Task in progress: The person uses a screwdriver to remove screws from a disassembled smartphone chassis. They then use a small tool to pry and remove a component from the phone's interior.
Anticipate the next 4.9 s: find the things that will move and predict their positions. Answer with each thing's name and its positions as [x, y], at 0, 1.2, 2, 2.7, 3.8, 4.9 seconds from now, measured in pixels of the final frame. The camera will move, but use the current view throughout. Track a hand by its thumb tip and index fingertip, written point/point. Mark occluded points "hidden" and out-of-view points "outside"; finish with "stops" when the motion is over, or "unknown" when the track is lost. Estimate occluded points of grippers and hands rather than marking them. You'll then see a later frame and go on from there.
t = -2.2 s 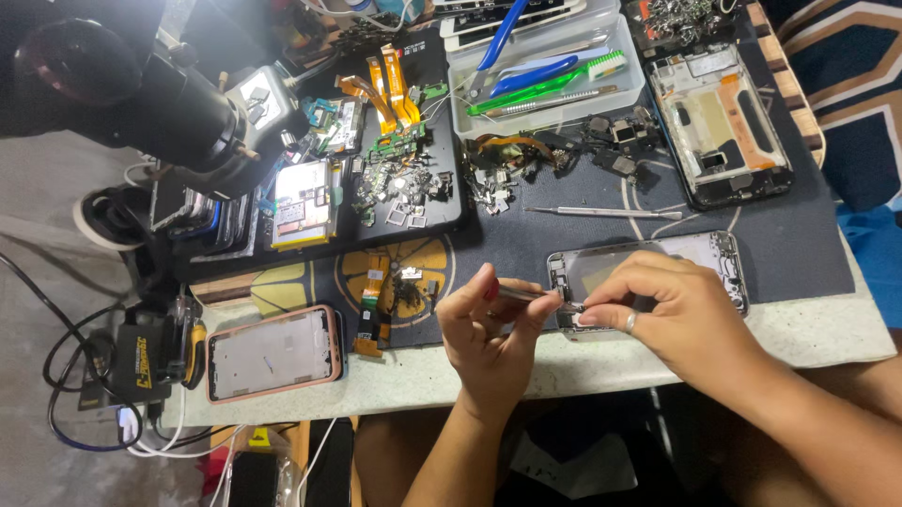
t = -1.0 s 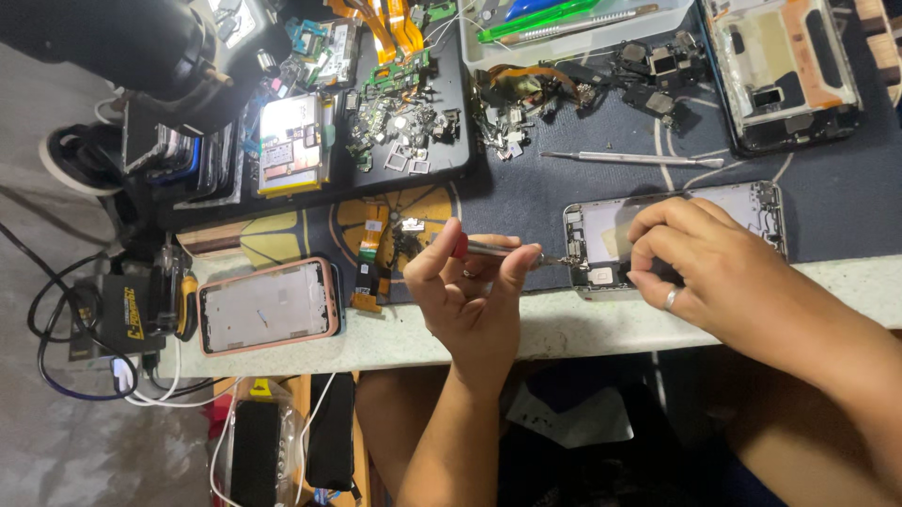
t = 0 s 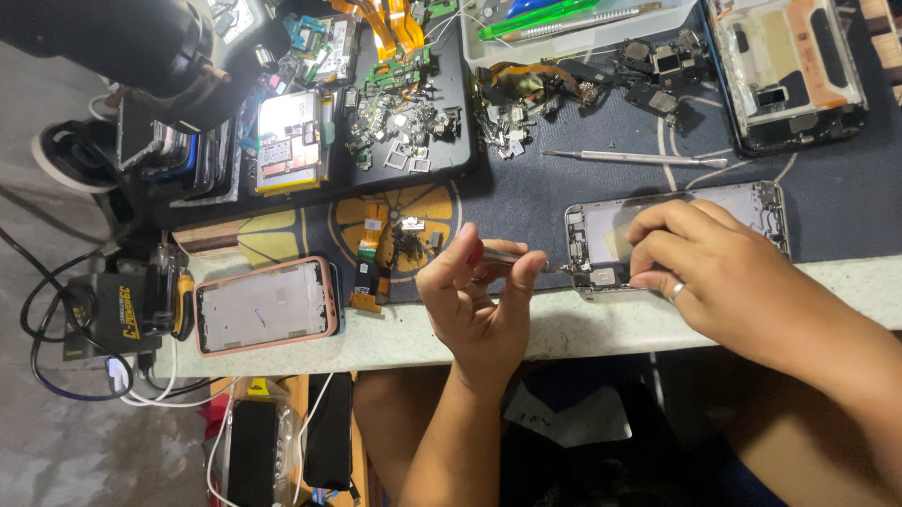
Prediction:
right hand: [635, 291]/[642, 270] [648, 289]/[640, 273] [649, 295]/[629, 259] [649, 294]/[627, 257] [624, 307]/[617, 251] [618, 305]/[626, 267]

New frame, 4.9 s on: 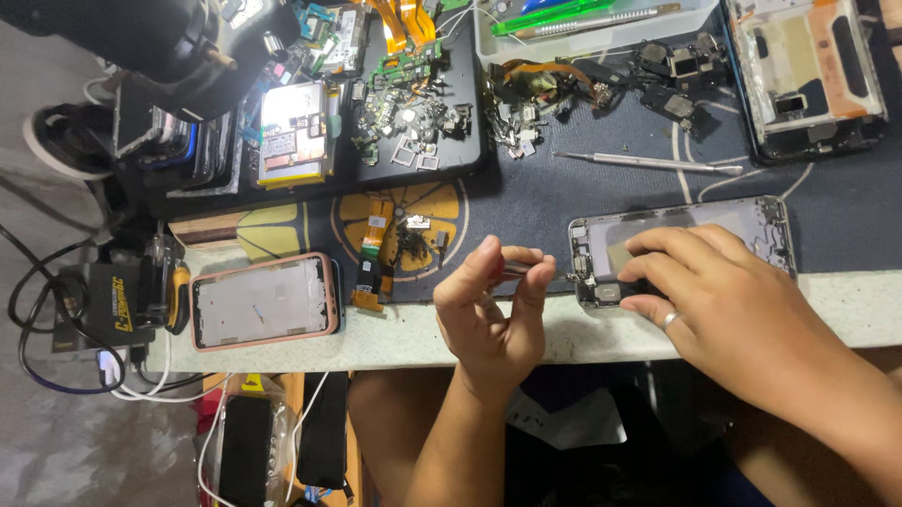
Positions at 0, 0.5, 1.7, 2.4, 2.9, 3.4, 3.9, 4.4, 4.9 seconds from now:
red-capped precision screwdriver: [521, 270] [539, 274] [538, 278] [562, 281] [571, 276] [568, 277] [563, 276] [553, 281] [575, 292]
left hand: [544, 266]/[489, 248] [554, 277]/[507, 258] [569, 287]/[515, 263] [586, 289]/[574, 270] [598, 278]/[584, 260] [594, 283]/[590, 262] [583, 295]/[575, 265] [588, 285]/[552, 272] [602, 287]/[603, 283]
right hand: [626, 311]/[635, 272] [631, 319]/[630, 277] [669, 332]/[600, 286] [667, 341]/[597, 288] [660, 337]/[597, 290] [654, 329]/[611, 288] [638, 323]/[618, 281] [622, 319]/[621, 278] [620, 315]/[621, 277]

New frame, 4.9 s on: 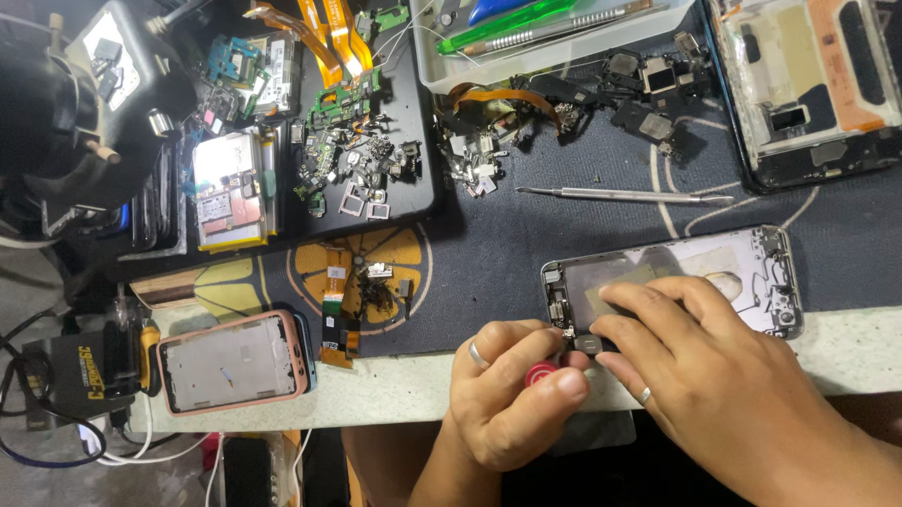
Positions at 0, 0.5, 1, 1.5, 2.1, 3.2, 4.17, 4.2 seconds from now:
red-capped precision screwdriver: [547, 368] [541, 366] [549, 366] [557, 374] [541, 354] [507, 336] [521, 348] [523, 347]
open silver smartphone chassis: [671, 292] [675, 293] [676, 294] [671, 292] [680, 293] [684, 279] [667, 283] [668, 282]
left hand: [582, 350]/[574, 370] [580, 353]/[564, 367] [573, 359]/[576, 365] [597, 373]/[584, 379] [583, 342]/[552, 357] [540, 318]/[473, 330] [558, 341]/[494, 343] [559, 340]/[499, 342]
right hand: [610, 364]/[609, 320] [611, 367]/[611, 320] [612, 367]/[612, 320] [637, 371]/[601, 320] [638, 364]/[596, 317] [618, 386]/[579, 326] [626, 382]/[594, 316] [625, 382]/[593, 316]

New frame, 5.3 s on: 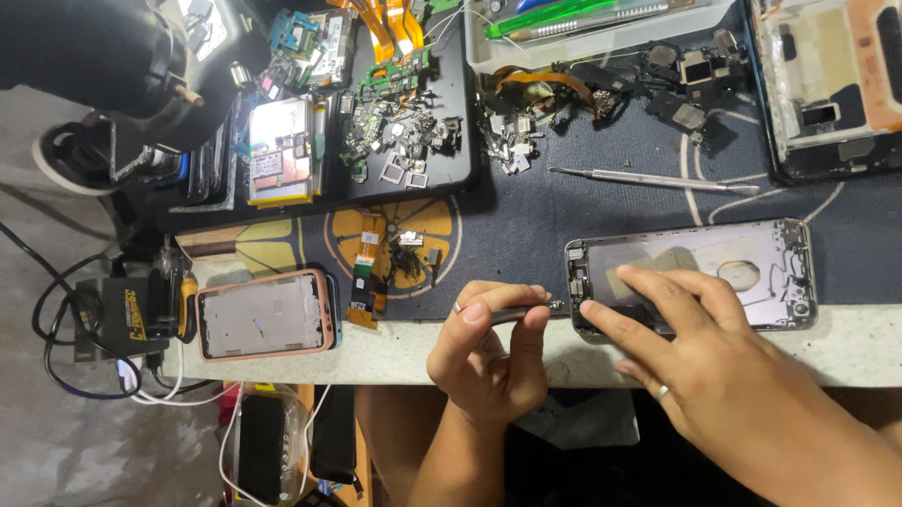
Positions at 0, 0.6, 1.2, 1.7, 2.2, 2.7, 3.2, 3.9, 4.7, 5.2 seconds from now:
red-capped precision screwdriver: [510, 313] [531, 317] [541, 315] [541, 313] [558, 317] [556, 302] [550, 301] [541, 300] [559, 294] [569, 292]
left hand: [540, 306]/[476, 307] [561, 307]/[502, 301] [569, 307]/[523, 303] [574, 308]/[533, 300] [583, 321]/[584, 311] [588, 310]/[574, 294] [580, 297]/[594, 270] [581, 301]/[555, 292] [579, 302]/[583, 287] [580, 304]/[597, 292]
right hand: [637, 378]/[593, 311] [640, 351]/[596, 311] [650, 349]/[599, 312] [650, 351]/[599, 311] [651, 344]/[614, 318] [654, 353]/[613, 310] [636, 333]/[620, 313] [630, 336]/[591, 298] [648, 331]/[601, 298] [638, 333]/[621, 309]

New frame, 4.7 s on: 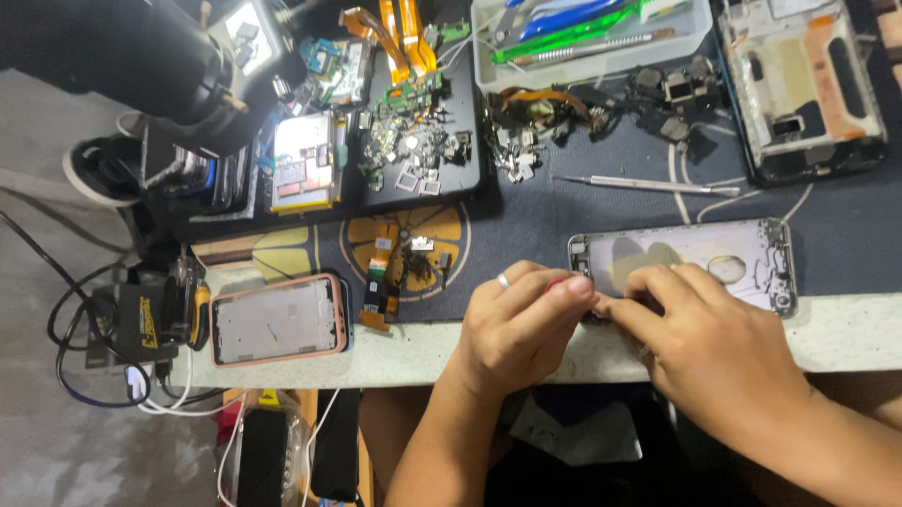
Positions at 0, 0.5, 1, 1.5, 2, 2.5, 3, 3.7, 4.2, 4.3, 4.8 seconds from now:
left hand: [580, 295]/[584, 274] [581, 297]/[596, 277] [576, 295]/[590, 272] [576, 295]/[582, 277] [576, 296]/[582, 275] [588, 295]/[590, 269] [578, 298]/[601, 272] [594, 291]/[598, 261] [578, 295]/[579, 268] stops
right hand: [644, 328]/[599, 297] [634, 329]/[618, 307] [634, 328]/[608, 302] [635, 328]/[609, 305] [634, 328]/[610, 305] [640, 330]/[605, 303] [644, 342]/[617, 309] [643, 338]/[615, 308] [633, 337]/[591, 298] [632, 333]/[589, 299] [638, 335]/[603, 304]

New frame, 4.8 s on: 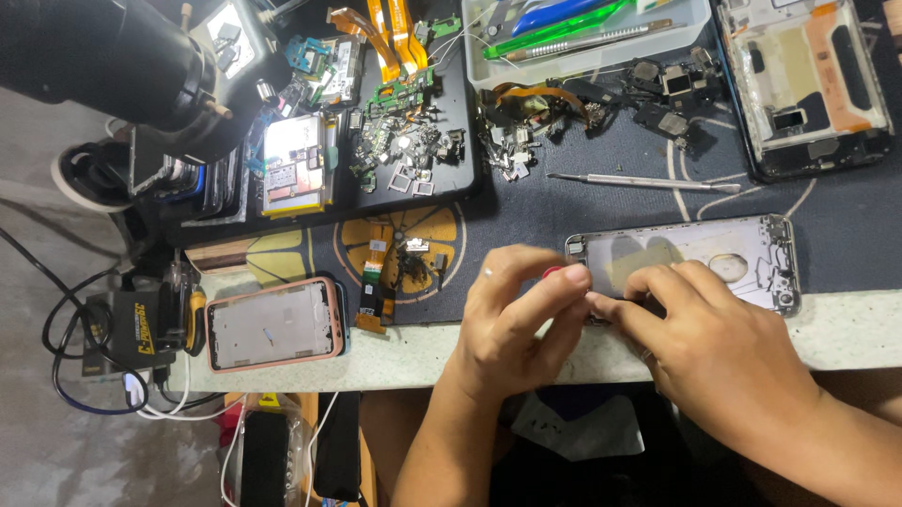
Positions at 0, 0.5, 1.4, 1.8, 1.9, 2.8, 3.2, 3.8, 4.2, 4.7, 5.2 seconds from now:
red-capped precision screwdriver: [557, 273] [550, 284] [552, 287] [556, 306] [550, 301] [541, 293] [525, 299] [538, 299] [466, 304] [541, 256] [564, 270]
left hand: [587, 292]/[577, 267] [577, 282]/[539, 266] [573, 291]/[544, 268] [566, 302]/[539, 294] [565, 298]/[529, 287] [565, 294]/[521, 275] [554, 295]/[503, 286] [561, 299]/[521, 278] [488, 315]/[402, 271] [560, 301]/[564, 278] [579, 309]/[574, 308]
right hand: [642, 335]/[606, 304] [631, 333]/[596, 297] [618, 331]/[610, 292] [615, 330]/[615, 293] [614, 332]/[611, 294] [618, 335]/[616, 292] [621, 333]/[615, 291] [622, 339]/[603, 298] [613, 330]/[609, 292] [603, 314]/[596, 280] [607, 312]/[596, 285]

